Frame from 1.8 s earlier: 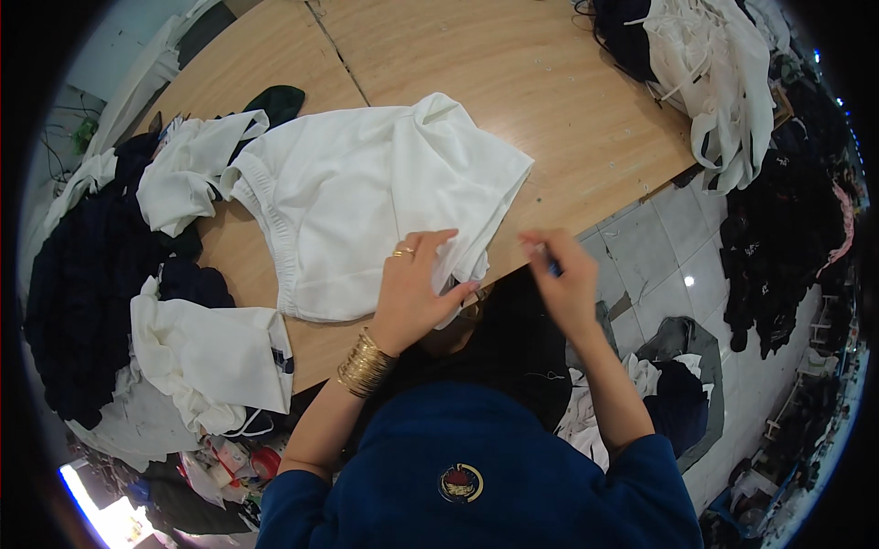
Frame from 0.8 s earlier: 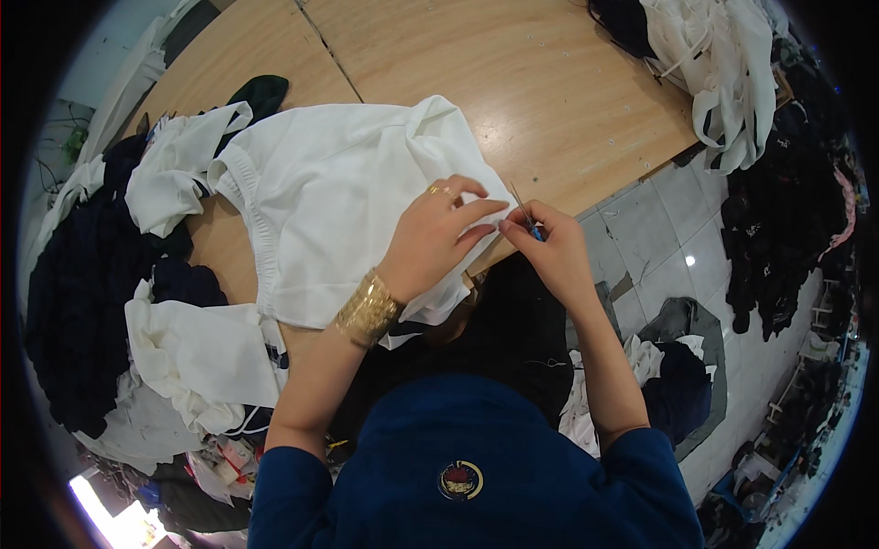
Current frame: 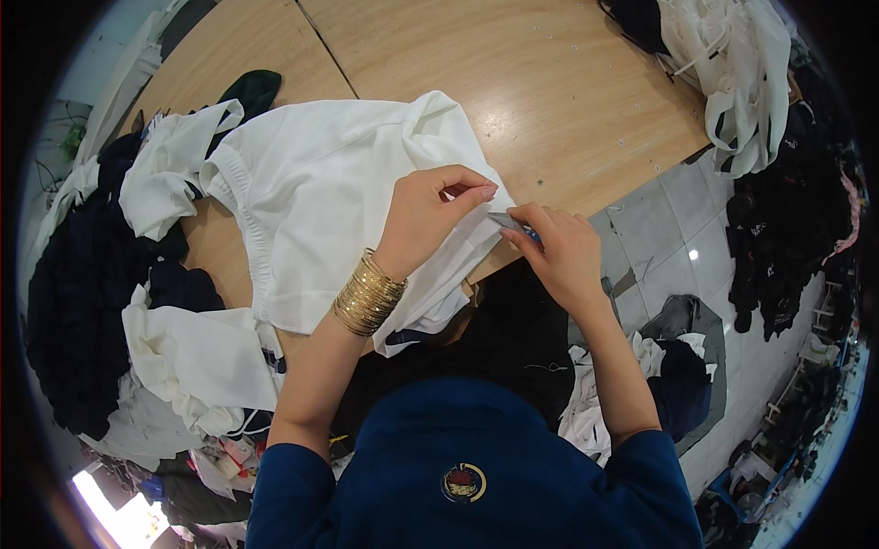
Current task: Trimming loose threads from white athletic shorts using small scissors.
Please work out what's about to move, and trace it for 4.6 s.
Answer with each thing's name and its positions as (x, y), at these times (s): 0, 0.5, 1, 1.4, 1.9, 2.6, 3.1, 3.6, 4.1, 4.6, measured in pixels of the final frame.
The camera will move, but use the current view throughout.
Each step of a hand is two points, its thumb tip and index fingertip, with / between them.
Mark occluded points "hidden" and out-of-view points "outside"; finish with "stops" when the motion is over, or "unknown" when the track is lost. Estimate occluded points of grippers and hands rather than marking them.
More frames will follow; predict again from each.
white athletic shorts: (346, 209) (347, 205) (346, 205) (347, 205) (357, 205) (342, 210) (337, 210) (337, 209) (322, 201) (325, 200)
small blue-handled thread scissors: (516, 226) (516, 224) (506, 221) (509, 221) (570, 220) (503, 196) (489, 243) (473, 215) (475, 230) (461, 237)
left hand: (486, 191)/(488, 188) (490, 191)/(491, 190) (488, 192)/(491, 190) (494, 193)/(495, 191) (520, 267)/(541, 230) (398, 220)/(418, 230) (416, 224)/(432, 237) (430, 243)/(439, 236) (404, 214)/(403, 217) (407, 218)/(407, 219)
right hand: (508, 233)/(519, 217) (507, 232)/(519, 218) (499, 226)/(510, 213) (496, 226)/(507, 210) (536, 221)/(549, 196) (470, 202)/(471, 201) (456, 245)/(459, 226) (452, 230)/(461, 207) (452, 237)/(477, 209) (446, 251)/(469, 229)

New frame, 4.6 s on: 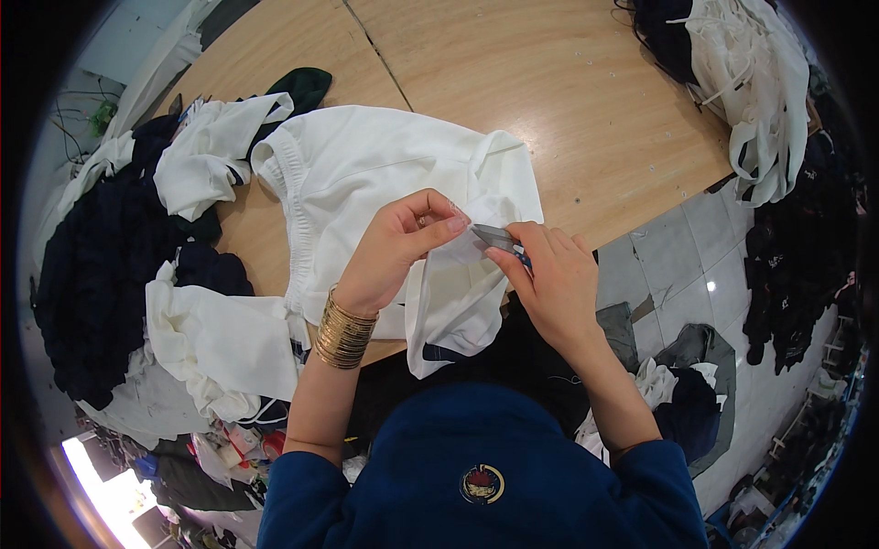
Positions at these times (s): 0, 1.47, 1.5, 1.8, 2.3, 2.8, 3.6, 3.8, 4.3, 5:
white athletic shorts: (382, 195) (405, 210) (403, 210) (391, 202) (398, 232) (400, 234) (379, 238) (374, 241) (374, 243) (372, 230)
small blue-handled thread scissors: (505, 243) (557, 217) (544, 212) (656, 163) (633, 203) (561, 267) (581, 233) (591, 233) (507, 313) (520, 223)
left hand: (460, 219)/(457, 221) (403, 248)/(408, 228) (383, 247)/(389, 226) (158, 221)/(161, 195) (249, 224)/(246, 200) (510, 297)/(521, 274) (349, 258)/(351, 262) (340, 272)/(340, 272) (350, 316)/(347, 312) (391, 257)/(390, 228)
right hand: (491, 255)/(513, 236) (538, 211)/(548, 203) (531, 209)/(543, 201) (623, 154)/(620, 160) (603, 200)/(599, 194) (534, 280)/(541, 281) (548, 234)/(555, 244) (553, 236)/(560, 241) (481, 324)/(494, 324) (486, 235)/(495, 218)

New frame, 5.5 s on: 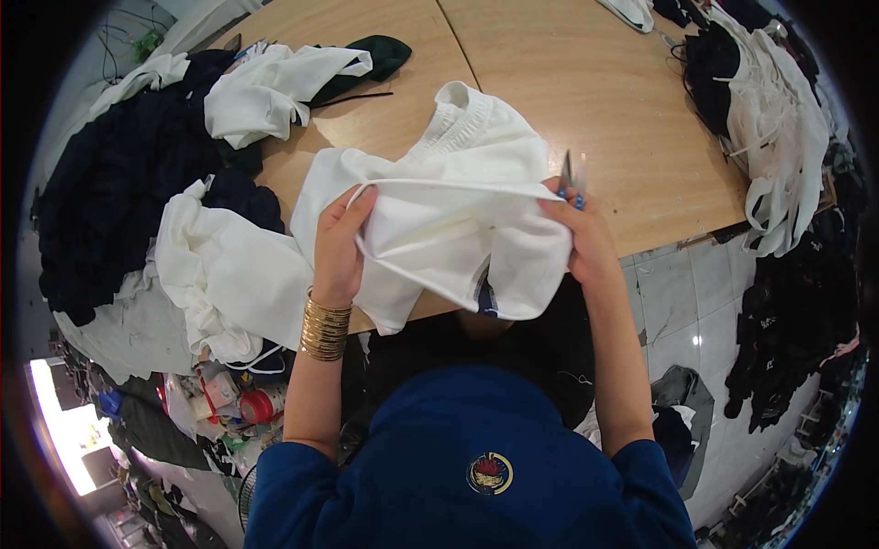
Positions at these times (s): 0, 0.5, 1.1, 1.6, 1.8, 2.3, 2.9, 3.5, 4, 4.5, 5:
small blue-handled thread scissors: (573, 187) (583, 196) (566, 223) (575, 243) (551, 262) (540, 266) (565, 267) (553, 257) (540, 266) (527, 263) (525, 259)
left hand: (369, 188)/(389, 185) (352, 202)/(374, 207) (496, 239)/(494, 239) stops
right hand: (539, 196)/(539, 195) (554, 201)/(549, 206) (532, 236)/(532, 244) (545, 250)/(570, 222) (531, 272)/(554, 253) (521, 275)/(544, 261) (515, 270)/(528, 251) (520, 258)/(522, 251) (522, 280)/(541, 262) (509, 278)/(532, 259) (509, 274)/(532, 259)

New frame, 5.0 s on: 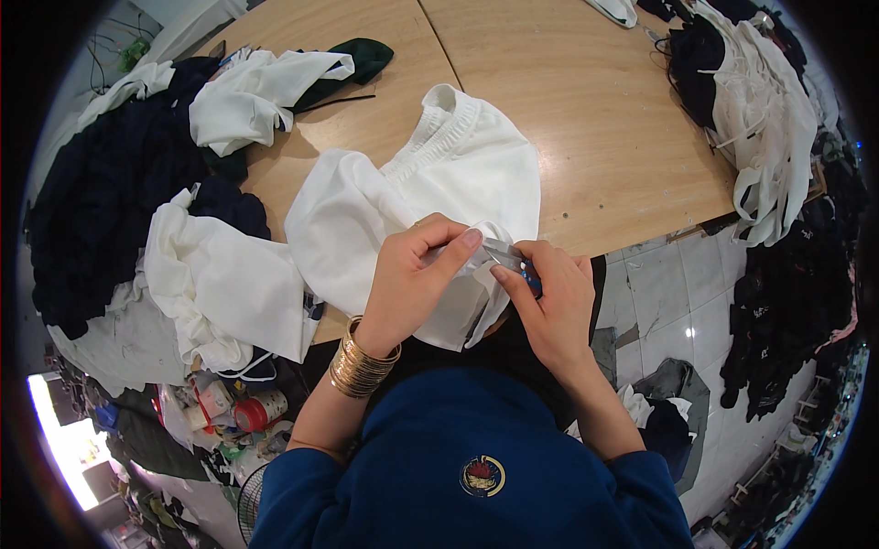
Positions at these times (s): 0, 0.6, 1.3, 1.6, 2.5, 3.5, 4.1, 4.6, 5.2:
white athletic shorts: (418, 200) (419, 200) (413, 218) (410, 221) (405, 222) stops
small blue-handled thread scissors: (510, 258) (554, 255) (499, 332) (507, 314) (472, 295) (472, 301) (491, 322) (478, 294) (483, 310)
left hand: (475, 239)/(475, 247) (473, 248)/(471, 252) (365, 247)/(376, 217) (366, 243)/(384, 219) (358, 307)/(349, 291) (419, 306)/(434, 293) (429, 302)/(442, 291) (425, 302)/(437, 291) (428, 306)/(432, 297)
right hand: (493, 273)/(516, 257) (513, 256)/(525, 238) (501, 323)/(475, 297) (480, 319)/(472, 290) (450, 297)/(449, 281) (460, 315)/(476, 284) (455, 320)/(465, 283) (469, 306)/(482, 279) (448, 305)/(444, 293)

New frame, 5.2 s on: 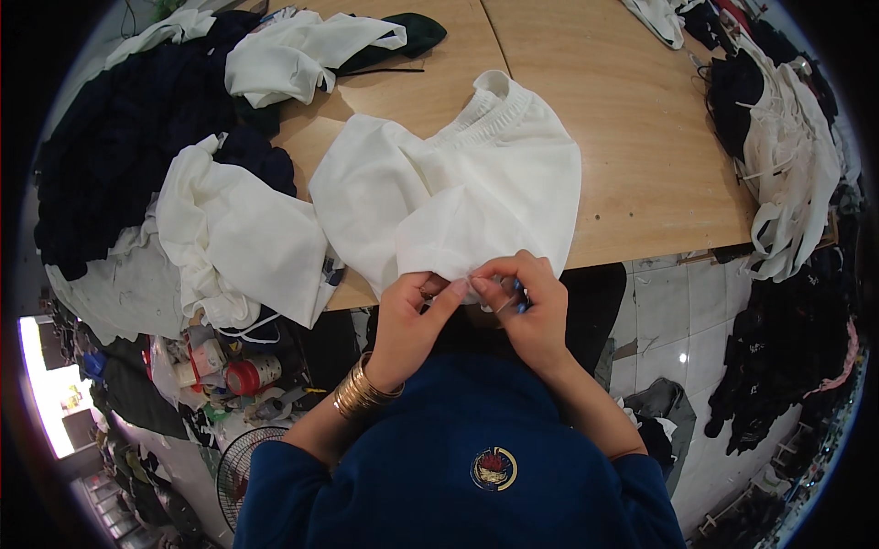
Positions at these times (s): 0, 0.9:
small blue-handled thread scissors: (515, 295) (507, 278)
left hand: (460, 285)/(463, 277) (440, 298)/(424, 297)
right hand: (480, 285)/(479, 273) (467, 272)/(472, 268)

